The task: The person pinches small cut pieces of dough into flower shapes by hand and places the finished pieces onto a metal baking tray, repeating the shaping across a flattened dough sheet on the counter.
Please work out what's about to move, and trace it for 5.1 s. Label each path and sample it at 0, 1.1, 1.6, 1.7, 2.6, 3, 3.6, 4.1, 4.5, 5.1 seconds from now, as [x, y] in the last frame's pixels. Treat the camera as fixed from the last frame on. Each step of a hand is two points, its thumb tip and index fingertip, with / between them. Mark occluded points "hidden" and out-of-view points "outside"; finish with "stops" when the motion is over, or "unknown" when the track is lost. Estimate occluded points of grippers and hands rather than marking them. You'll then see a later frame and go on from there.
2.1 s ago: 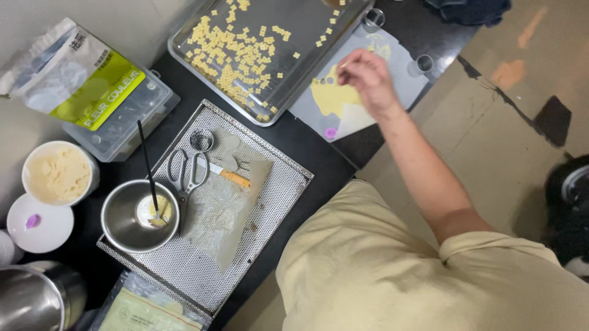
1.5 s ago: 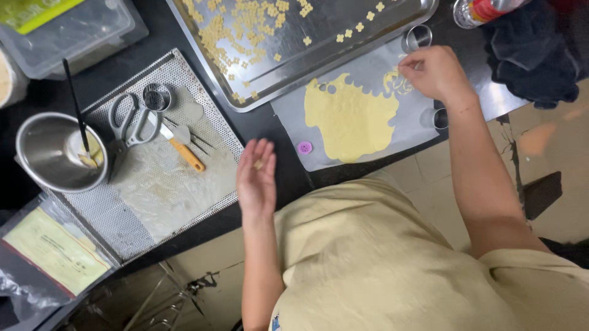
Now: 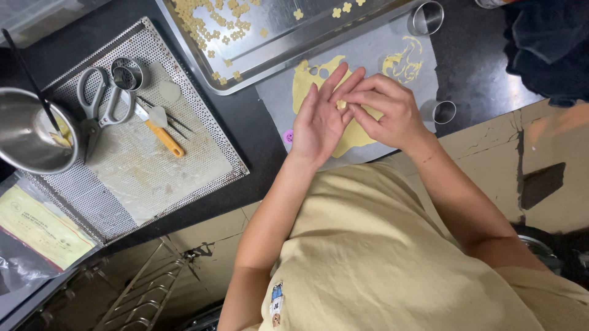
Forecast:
small flower-shaped dough piece: [341, 105] [387, 94] [363, 93] [359, 79] [347, 79] [345, 76] [334, 82] [348, 49] [335, 2] [314, 5]
left hand: [312, 85]/[346, 66] [374, 93]/[375, 95] [348, 74]/[355, 75] [348, 67]/[353, 70] [337, 72]/[342, 75] [333, 78]/[336, 77] [321, 83]/[323, 81] [299, 98]/[301, 95] [293, 135]/[294, 130] [295, 137]/[295, 132]
right hand: [353, 107]/[350, 97] [391, 94]/[387, 97] [371, 91]/[369, 89] [382, 81]/[380, 79] [407, 43]/[403, 35] [349, 76]/[345, 71] [341, 82]/[340, 78] [349, 53]/[350, 49] [336, 0]/outside [340, 3]/[342, 5]

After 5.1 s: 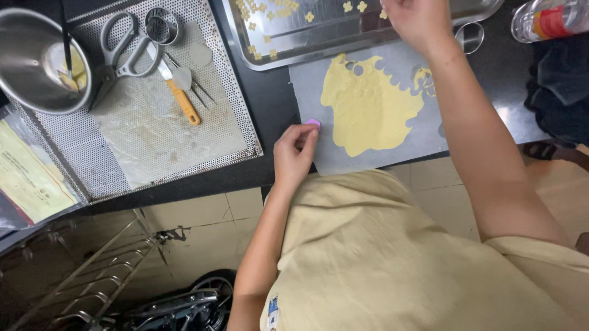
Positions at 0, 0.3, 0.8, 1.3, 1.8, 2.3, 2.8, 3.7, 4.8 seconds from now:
small flower-shaped dough piece: hidden hidden hidden [373, 72] [370, 75] [367, 80] [369, 78] [374, 72] [360, 75]
left hand: [314, 132]/[314, 127] [334, 104]/[334, 97] [354, 77]/[366, 60] [369, 79]/[369, 64] [376, 82]/[370, 78] [369, 88]/[359, 86] [371, 82]/[366, 82] [373, 76]/[374, 76] [351, 69]/[356, 71]
right hand: [384, 12]/[385, 14] [383, 66]/[380, 59] [383, 71]/[385, 62] [383, 71]/[389, 65] [379, 73]/[383, 70] [385, 65]/[387, 54] [379, 85]/[382, 80] [382, 78]/[384, 75] [393, 90]/[394, 90]

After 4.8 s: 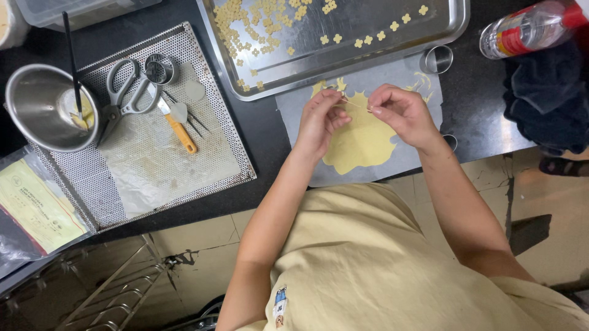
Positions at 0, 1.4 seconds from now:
small flower-shaped dough piece: [343, 98] [319, 59]
left hand: [334, 94]/[339, 95] [346, 99]/[350, 95]
right hand: [373, 111]/[374, 111] [364, 108]/[364, 102]

